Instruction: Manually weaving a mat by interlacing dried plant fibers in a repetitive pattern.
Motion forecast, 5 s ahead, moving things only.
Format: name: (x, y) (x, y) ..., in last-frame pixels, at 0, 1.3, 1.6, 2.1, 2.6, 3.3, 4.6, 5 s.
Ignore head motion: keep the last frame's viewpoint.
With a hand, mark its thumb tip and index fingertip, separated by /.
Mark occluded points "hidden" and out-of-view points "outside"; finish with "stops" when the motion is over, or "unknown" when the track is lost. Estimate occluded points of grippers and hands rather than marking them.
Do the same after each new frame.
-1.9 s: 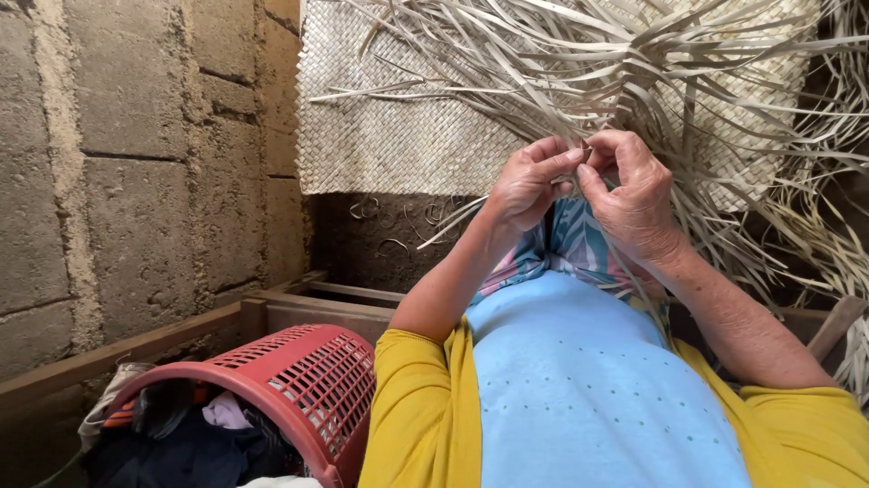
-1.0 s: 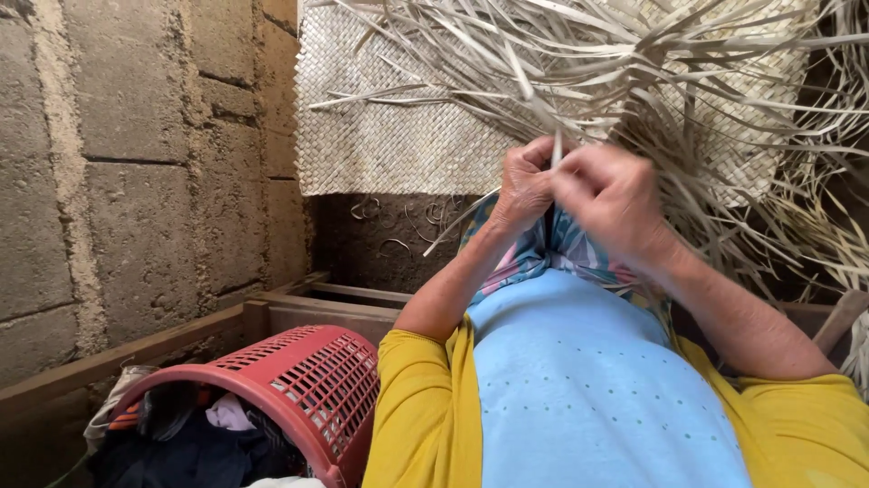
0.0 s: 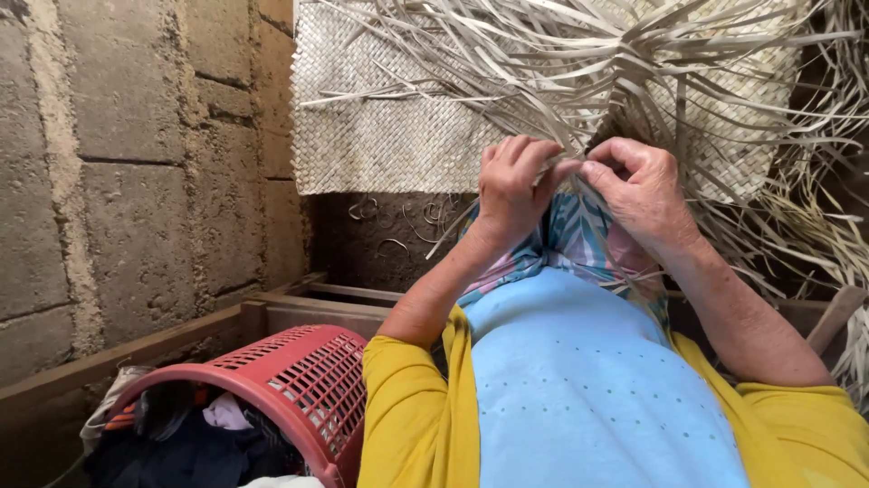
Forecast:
partly woven palm strip mat: (608, 89) (590, 81) (587, 74) (591, 73) (594, 89) (601, 93) (604, 101) (592, 101)
left hand: (575, 163)/(558, 150) (556, 163)/(569, 154) (556, 159)/(573, 147) (565, 157)/(571, 150) (565, 152)/(568, 150) (567, 164)/(567, 159) (567, 162)/(564, 157) (485, 55)/(488, 64)
right hand: (582, 163)/(583, 164) (564, 147)/(570, 131) (565, 134)/(560, 132) (566, 129)/(567, 127) (589, 172)/(585, 161) (593, 169)/(577, 156) (567, 205)/(581, 202) (567, 195)/(582, 205)

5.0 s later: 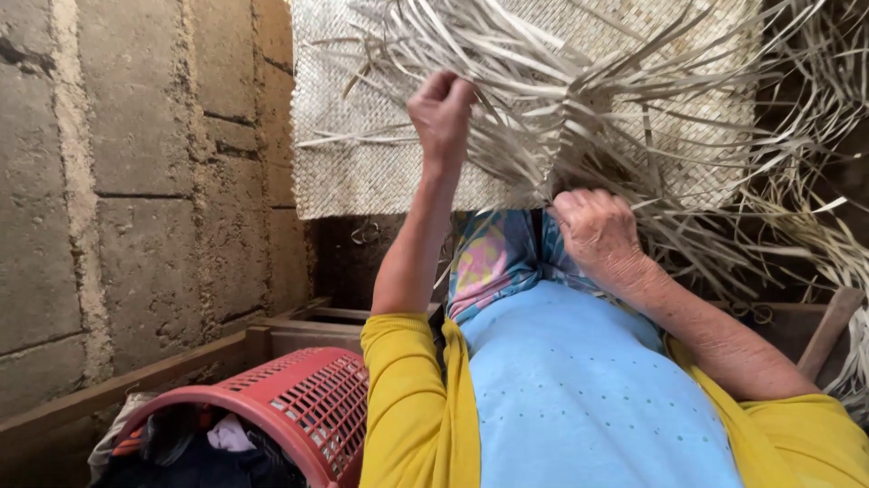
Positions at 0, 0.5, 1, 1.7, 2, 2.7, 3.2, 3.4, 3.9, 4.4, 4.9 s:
partly woven palm strip mat: (570, 119) (573, 119) (575, 106) (566, 96) (566, 107) (568, 107) (559, 110) (555, 111) (553, 93) (554, 86) (560, 97)
left hand: (468, 83)/(471, 91) (547, 174)/(542, 171) (550, 163)/(543, 156) (542, 156)/(537, 154) (547, 154)/(539, 149) (559, 220)/(559, 206) (527, 172)/(523, 168) (526, 170)/(525, 167) (531, 162)/(540, 160) (535, 162)/(536, 155) (537, 158)/(537, 156)
right hand: (555, 208)/(570, 217) (553, 199)/(558, 199) (549, 181)/(542, 161) (529, 166)/(543, 167) (464, 277)/(445, 270) (541, 175)/(555, 175) (538, 173)/(552, 184) (540, 177)/(551, 180) (533, 145)/(532, 142) (529, 135)/(538, 139) (548, 159)/(545, 154)

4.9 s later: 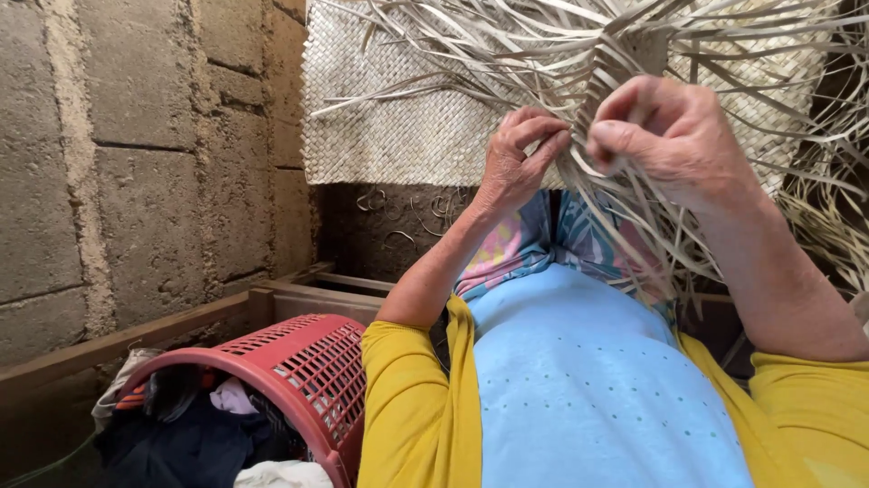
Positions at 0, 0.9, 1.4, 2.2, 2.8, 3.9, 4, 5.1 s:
partly woven palm strip mat: (604, 70) (604, 83) (601, 81) (598, 92) (592, 90) (599, 73) (597, 70) (596, 82)
left hand: (568, 137)/(568, 134) (571, 143)/(570, 130) (564, 141)/(564, 143) (539, 117)/(544, 118) (434, 47)/(432, 50) (557, 135)/(549, 135) (558, 135)/(549, 137) (561, 163)/(544, 151)
right hand: (585, 140)/(583, 134) (588, 167)/(584, 163) (587, 140)/(587, 116) (605, 189)/(597, 200) (603, 193)/(594, 201) (563, 140)/(547, 127) (565, 140)/(560, 133) (584, 150)/(593, 149)

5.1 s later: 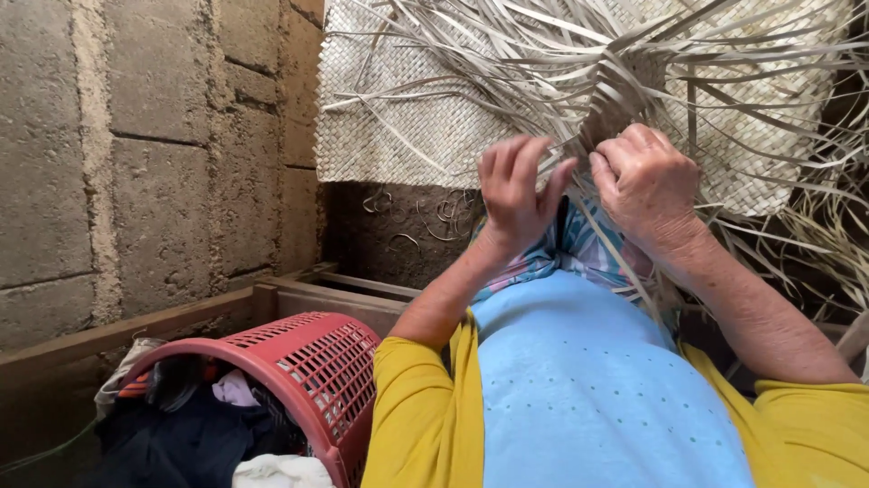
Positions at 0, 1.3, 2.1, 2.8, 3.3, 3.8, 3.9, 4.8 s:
left hand: (571, 167)/(555, 154) (563, 148)/(563, 141) (568, 148)/(571, 145) (574, 152)/(577, 145) (581, 157)/(582, 148) (582, 157)/(585, 150) (583, 158)/(585, 151) (575, 160)/(581, 145)
right hand: (594, 155)/(604, 155) (558, 134)/(561, 134) (592, 175)/(586, 168) (607, 157)/(611, 161) (601, 160)/(629, 187) (603, 173)/(604, 181) (604, 166)/(600, 178) (597, 150)/(582, 139)

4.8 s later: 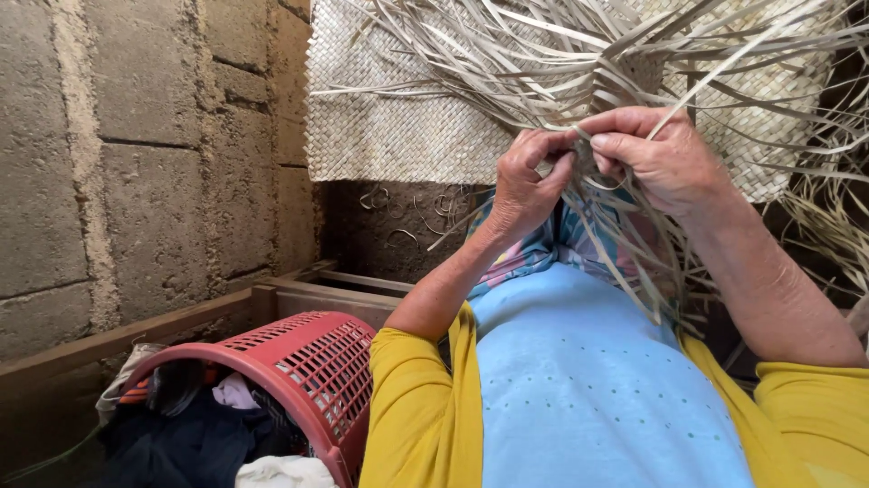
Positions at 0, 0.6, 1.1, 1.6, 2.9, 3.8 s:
left hand: (570, 152)/(577, 137) (579, 137)/(579, 131) (586, 151)/(583, 149) (571, 139)/(574, 145) (560, 134)/(557, 134) (572, 136)/(567, 132)
right hand: (593, 141)/(577, 130) (594, 187)/(582, 203) (611, 150)/(589, 132) (623, 260)/(594, 240) (580, 190)/(596, 206) (579, 138)/(571, 112)

